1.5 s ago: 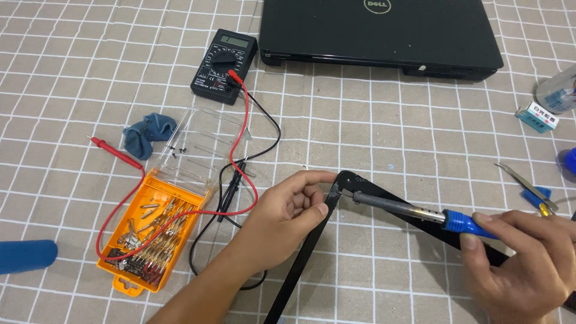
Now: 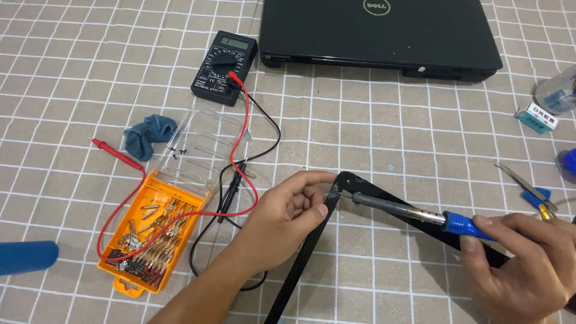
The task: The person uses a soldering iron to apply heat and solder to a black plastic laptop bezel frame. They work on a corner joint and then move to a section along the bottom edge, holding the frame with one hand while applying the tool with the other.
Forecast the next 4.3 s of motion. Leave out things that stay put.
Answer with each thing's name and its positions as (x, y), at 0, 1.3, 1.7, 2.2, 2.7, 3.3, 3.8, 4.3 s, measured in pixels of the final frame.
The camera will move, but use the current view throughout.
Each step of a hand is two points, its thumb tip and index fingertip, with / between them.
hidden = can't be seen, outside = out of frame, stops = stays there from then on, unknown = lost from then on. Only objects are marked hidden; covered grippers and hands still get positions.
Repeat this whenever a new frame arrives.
blue-handled soldering iron: (445, 221) (440, 224) (441, 219) (441, 220) (439, 225) (546, 192) outside outside
black plastic laptop bezel frame: (443, 236) (446, 239) (444, 236) (444, 237) (447, 240) (460, 245) (467, 254) (474, 258)
left hand: (322, 208)/(338, 182) (322, 209)/(338, 183) (322, 210)/(338, 184) (322, 210)/(339, 182) (322, 209)/(339, 183) (330, 210)/(339, 194) (333, 203)/(332, 199) (345, 191)/(350, 204)
right hand: (468, 227)/(485, 218) (462, 231)/(478, 220) (464, 225)/(479, 216) (464, 227)/(480, 218) (461, 231)/(478, 219) outside outside outside

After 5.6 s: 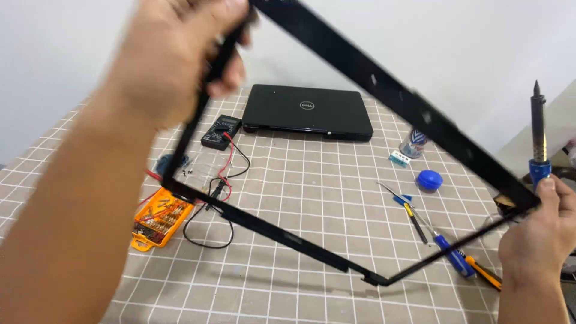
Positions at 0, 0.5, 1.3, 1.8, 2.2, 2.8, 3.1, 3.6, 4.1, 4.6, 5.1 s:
blue-handled soldering iron: (540, 164) (531, 178) (435, 281) (422, 285) (414, 292) (422, 292) (429, 283) (423, 288) (433, 287) (438, 283) (436, 283)
black plastic laptop bezel frame: (416, 112) (368, 152) (346, 209) (360, 213) (363, 213) (348, 203) (352, 201) (353, 201) (352, 201) (349, 205) (347, 205)
left hand: (241, 3)/(241, 24) (313, 215)/(303, 216) (320, 293)/(314, 280) (336, 300)/(336, 292) (347, 321)/(346, 297) (325, 290)/(338, 287) (362, 308)/(364, 286) (365, 305)/(367, 285) (365, 305)/(357, 292) (361, 308)/(355, 293) (359, 311)/(352, 299)
right hand: (551, 183)/(548, 178) (542, 198)/(534, 189) (454, 281)/(450, 277) (440, 281)/(438, 281) (431, 288)/(431, 287) (440, 286)/(439, 287) (446, 279)/(446, 280) (439, 281)/(437, 285) (449, 285)/(452, 281) (455, 286)/(460, 272) (454, 290)/(457, 274)

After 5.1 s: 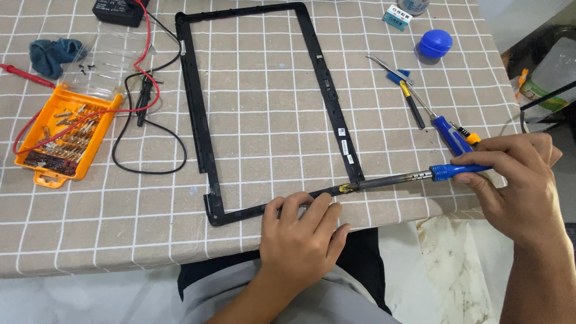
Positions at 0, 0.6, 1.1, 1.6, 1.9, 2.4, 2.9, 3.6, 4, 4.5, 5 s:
right hand: (455, 178)/(460, 159) (455, 176)/(457, 158) (452, 175)/(456, 157) (451, 170)/(451, 158) (447, 168)/(448, 159) (450, 172)/(449, 158) (452, 165)/(452, 158) (452, 163)/(455, 156) (443, 164)/(446, 159) (446, 163)/(449, 162) (446, 162)/(452, 162)

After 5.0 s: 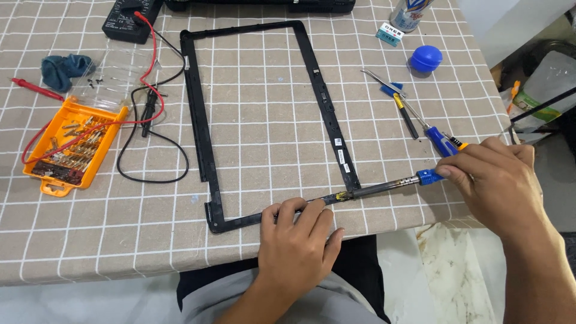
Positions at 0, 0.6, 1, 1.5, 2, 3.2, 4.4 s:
blue-handled soldering iron: (419, 178) (421, 178) (417, 178) (426, 178) (418, 179) (438, 172) (425, 180)
left hand: (340, 228)/(328, 217) (340, 228)/(327, 219) (340, 228)/(327, 218) (340, 228)/(326, 219) (339, 229)/(327, 217) (340, 228)/(333, 206) (340, 228)/(333, 209)
right hand: (439, 170)/(444, 170) (442, 167)/(444, 170) (436, 172)/(443, 170) (446, 168)/(449, 167) (436, 173)/(443, 169) (461, 165)/(463, 167) (444, 172)/(449, 169)

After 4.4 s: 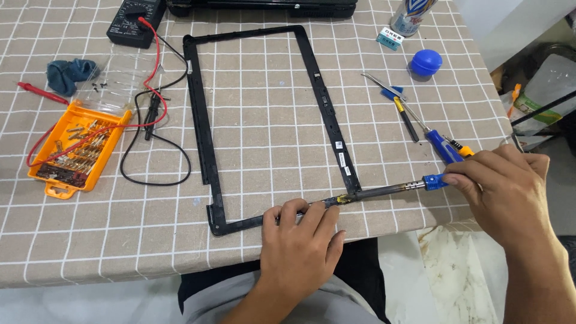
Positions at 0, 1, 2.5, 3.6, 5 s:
right hand: (444, 175)/(449, 172) (450, 172)/(456, 167) (450, 170)/(459, 164) (437, 168)/(448, 164) (449, 171)/(453, 170)

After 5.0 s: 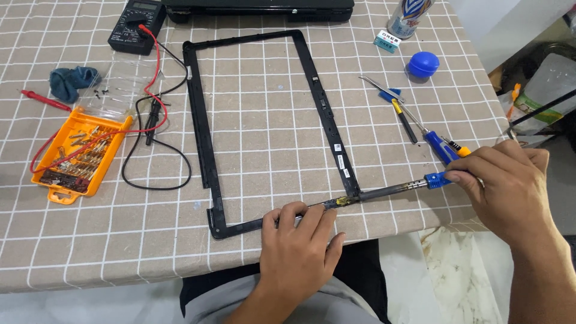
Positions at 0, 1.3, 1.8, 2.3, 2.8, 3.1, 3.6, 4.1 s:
right hand: (447, 173)/(451, 172) (444, 174)/(448, 173) (440, 176)/(439, 177) (452, 178)/(450, 177) (440, 182)/(443, 176) (439, 181)/(439, 181) (444, 178)/(445, 178) (449, 175)/(452, 172)

